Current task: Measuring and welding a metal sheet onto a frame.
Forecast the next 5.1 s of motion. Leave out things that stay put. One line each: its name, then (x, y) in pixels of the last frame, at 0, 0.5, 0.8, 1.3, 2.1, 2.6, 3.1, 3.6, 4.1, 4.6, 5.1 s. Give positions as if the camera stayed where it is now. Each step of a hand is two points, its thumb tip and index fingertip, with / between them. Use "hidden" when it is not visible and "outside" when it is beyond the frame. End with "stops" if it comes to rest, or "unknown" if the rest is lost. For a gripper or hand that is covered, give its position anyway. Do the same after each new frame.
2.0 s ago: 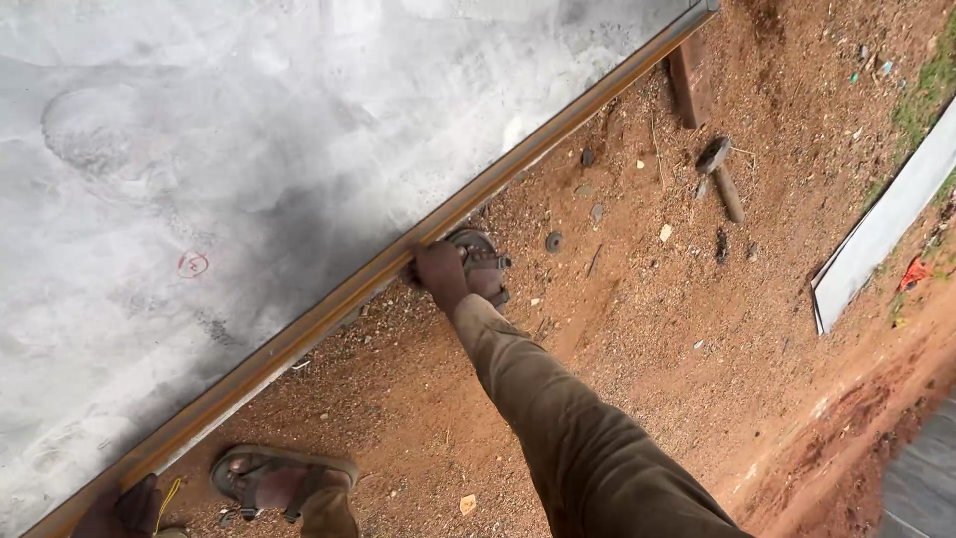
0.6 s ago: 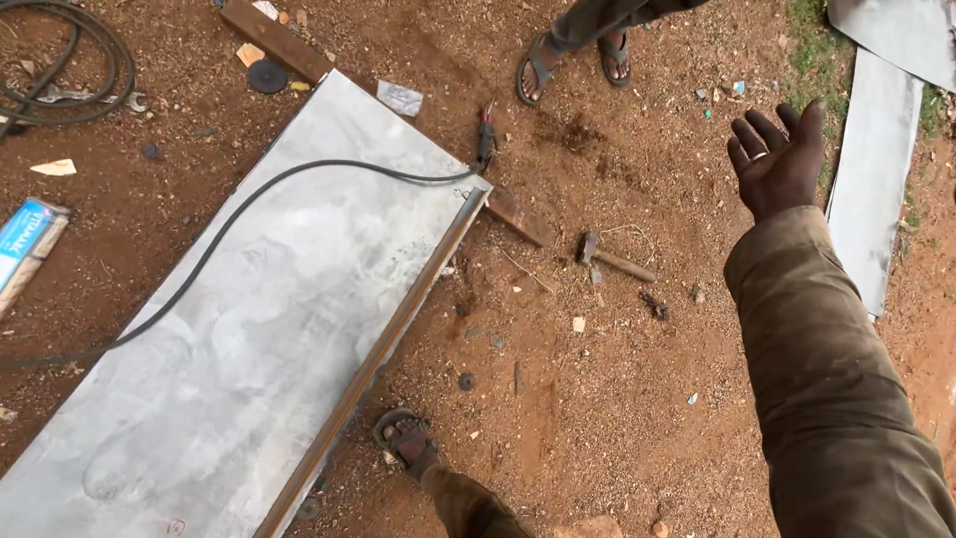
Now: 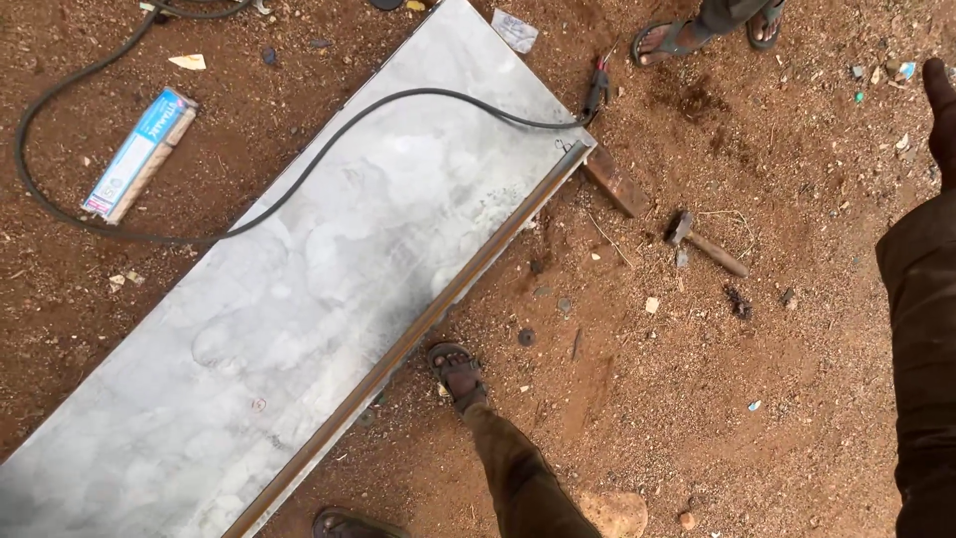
long rusty angle iron bar: (381, 371) (381, 371) (381, 371) (381, 371) (381, 371) (381, 371) (381, 371) outside outside outside outside
yellow tape measure: outside outside outside outside outside outside outside (269, 517) (250, 527) (245, 534) outside
right hand: (925, 71)/(948, 46) (748, 151)/(764, 122) (453, 338)/(451, 318) (454, 392)/(464, 378) outside outside outside (264, 504)/(275, 491) (245, 512)/(258, 500) (241, 517)/(252, 508) (238, 522)/(250, 511)

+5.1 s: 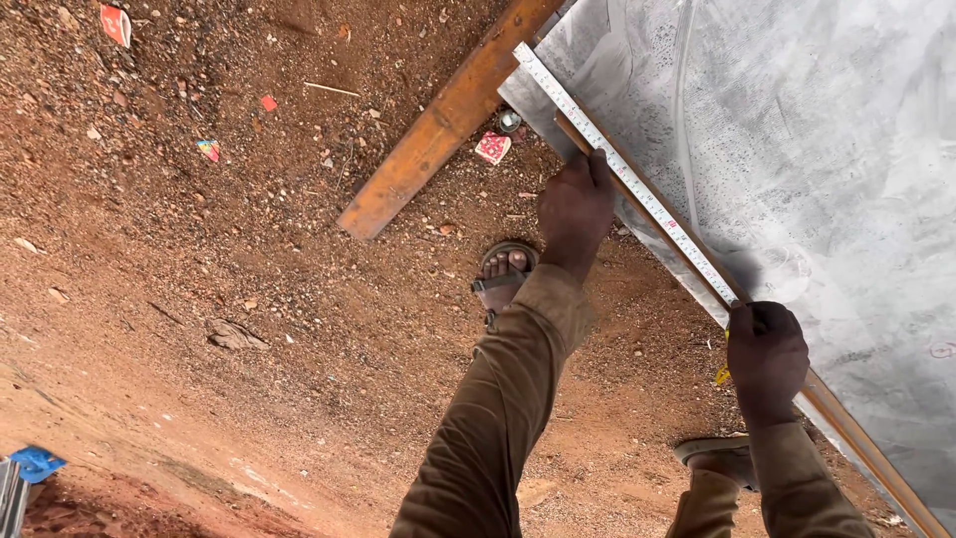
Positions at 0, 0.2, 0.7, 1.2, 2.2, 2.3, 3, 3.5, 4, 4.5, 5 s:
left hand: (600, 151)/(596, 172) (599, 151)/(595, 172) (598, 152)/(597, 175) (592, 149)/(595, 178) (588, 140)/(584, 165) (588, 141)/(585, 167) (589, 143)/(582, 160) (589, 145)/(580, 161) (589, 146)/(582, 161) (594, 144)/(593, 158) (594, 145)/(590, 153)

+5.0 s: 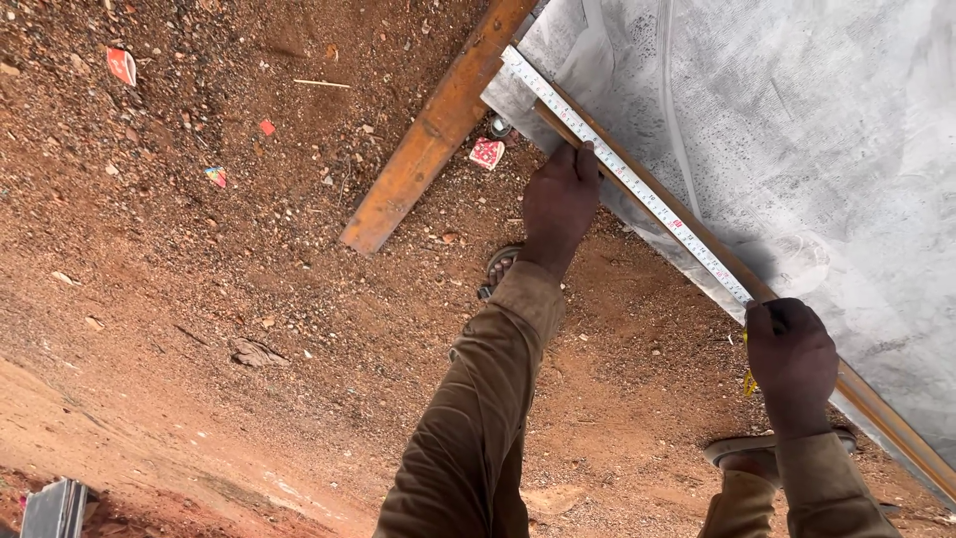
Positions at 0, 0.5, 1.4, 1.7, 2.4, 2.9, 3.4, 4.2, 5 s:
long rusty angle iron bar: (762, 293) (761, 292) (761, 289) (760, 290) (759, 287) (760, 285) (759, 284) (741, 276) (741, 276)
yellow tape measure: (753, 324) (754, 322) (752, 321) (753, 320) (754, 321) (755, 318) (755, 317) (762, 356) outside
left hand: (590, 146)/(587, 153) (591, 145)/(587, 155) (593, 148)/(586, 160) (595, 148)/(589, 159) (597, 147)/(591, 164) (598, 146)/(592, 163) (599, 146)/(594, 163) (558, 220)/(568, 215) outside
right hand: (755, 303)/(765, 314) (754, 301)/(764, 310) (752, 301)/(763, 309) (753, 301)/(764, 308) (751, 302)/(763, 307) (753, 300)/(763, 305) (752, 298)/(762, 305) (756, 334)/(750, 328) outside

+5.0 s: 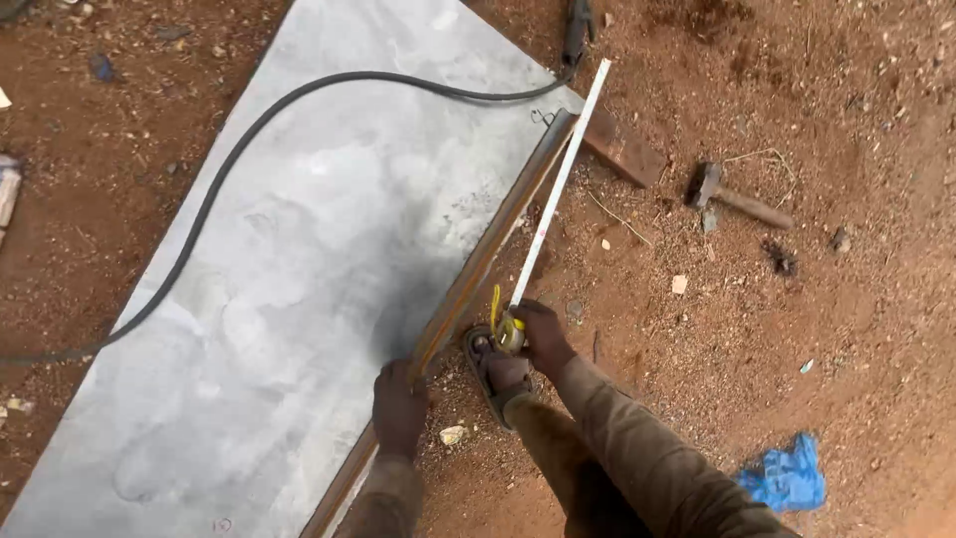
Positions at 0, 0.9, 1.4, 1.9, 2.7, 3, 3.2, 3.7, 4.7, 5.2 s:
long rusty angle iron bar: (426, 351) (426, 351) (426, 351) (426, 351) (426, 351) (426, 351) (426, 351) (426, 351) (502, 417) (592, 505)
yellow tape measure: (509, 332) (475, 325) (472, 315) (473, 309) (475, 312) (475, 314) (502, 300) (625, 428) (605, 377) (687, 480)
left hand: (419, 377)/(408, 360) (521, 162)/(512, 153) (521, 175)/(515, 168) (523, 179)/(518, 170) (521, 180)/(518, 170) (523, 180)/(519, 169) (551, 193)/(549, 182) outside outside outside
right hand: (514, 320)/(506, 316) (455, 316)/(446, 319) (455, 297)/(442, 305) (456, 292)/(442, 302) (457, 290)/(442, 302) (457, 292)/(443, 305) (506, 290)/(483, 291) (622, 402)/(610, 399) (584, 351)/(583, 356) (669, 472)/(658, 458)

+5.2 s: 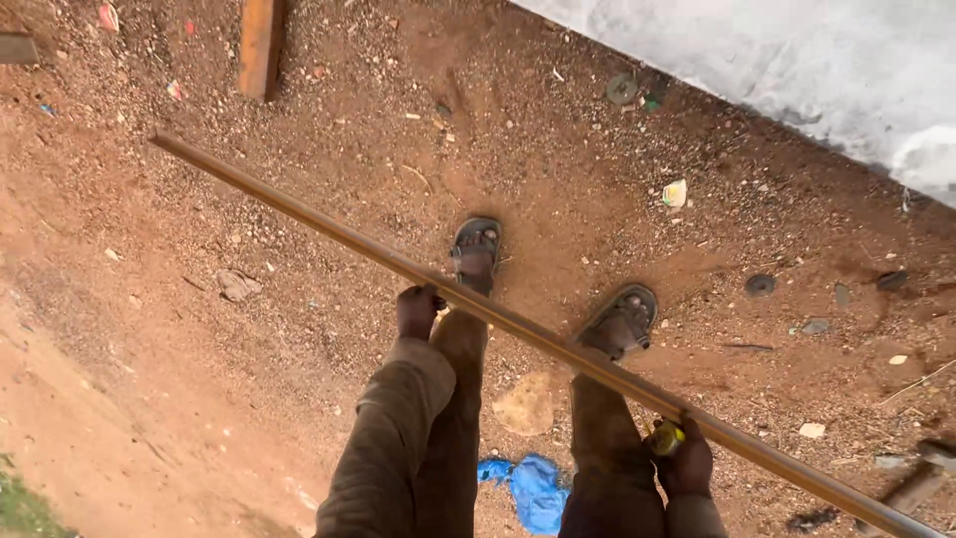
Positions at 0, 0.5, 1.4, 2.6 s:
long rusty angle iron bar: (538, 336) (561, 294) outside hidden
yellow tape measure: (666, 438) hidden hidden outside
left hand: (434, 279)/(442, 291) (376, 298)/(388, 299) (309, 367)/(320, 356) outside

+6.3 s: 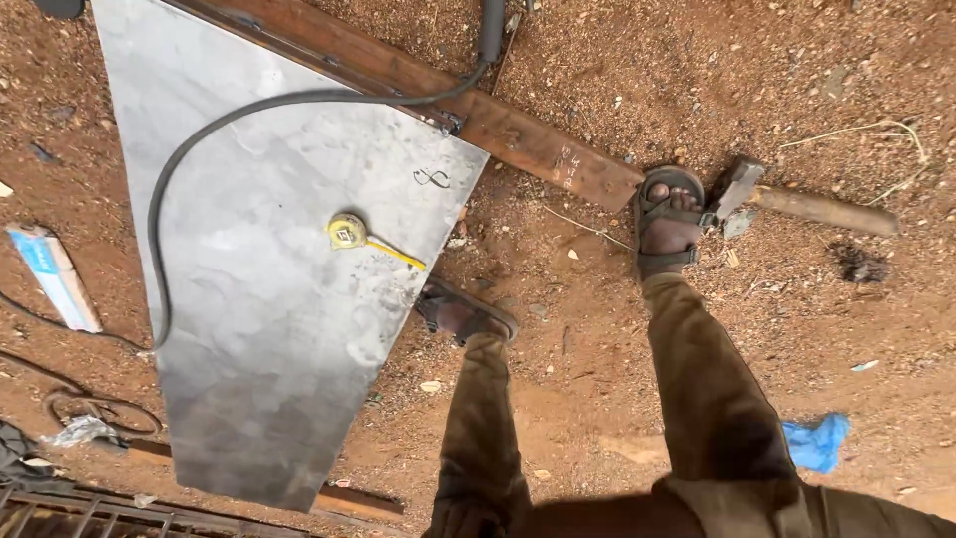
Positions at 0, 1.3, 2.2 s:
wooden-handled hammer: (799, 205) (794, 220) (592, 318)
right hand: (585, 224)/(590, 207) (721, 217)/(740, 193) (661, 216)/(659, 202)

